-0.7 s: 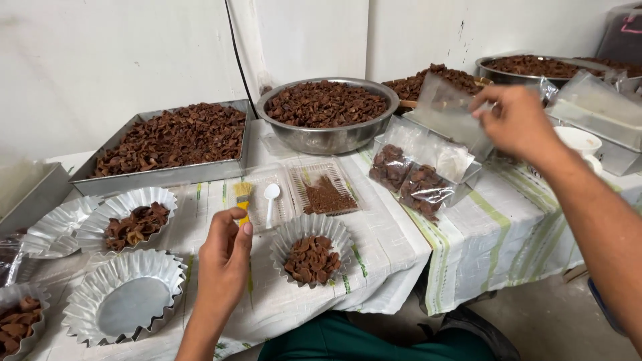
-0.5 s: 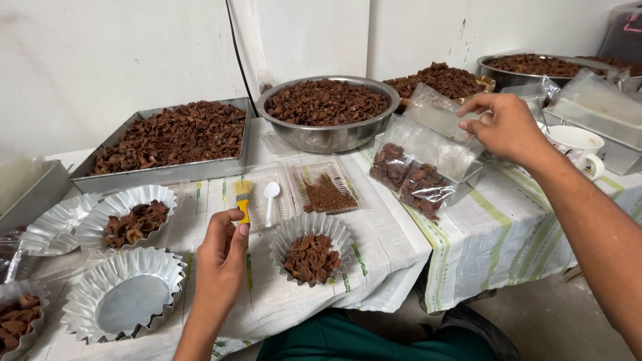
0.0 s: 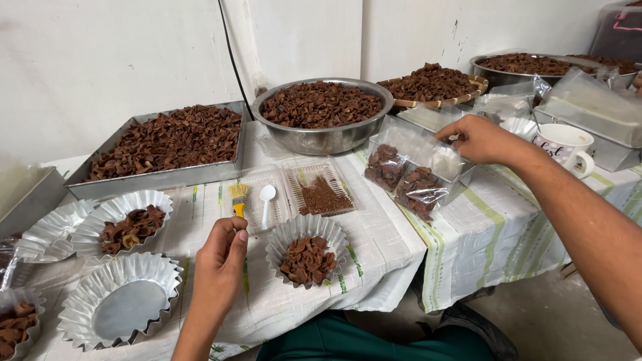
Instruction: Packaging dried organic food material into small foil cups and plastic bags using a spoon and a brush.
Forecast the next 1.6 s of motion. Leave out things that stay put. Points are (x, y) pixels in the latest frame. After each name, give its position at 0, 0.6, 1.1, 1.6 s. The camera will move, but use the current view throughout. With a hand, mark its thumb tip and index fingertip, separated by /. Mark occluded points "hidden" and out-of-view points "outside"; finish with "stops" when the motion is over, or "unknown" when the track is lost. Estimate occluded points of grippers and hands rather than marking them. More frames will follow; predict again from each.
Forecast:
empty clear plastic zip bag: (433, 121) (443, 106) (391, 146) (296, 270)
left hand: (243, 234)/(250, 231) (243, 238)/(250, 234) (292, 260)/(263, 219) (273, 344)/(283, 212)
right hand: (462, 150)/(430, 143) (465, 106)/(463, 105) (424, 113)/(415, 107) (325, 238)/(320, 235)

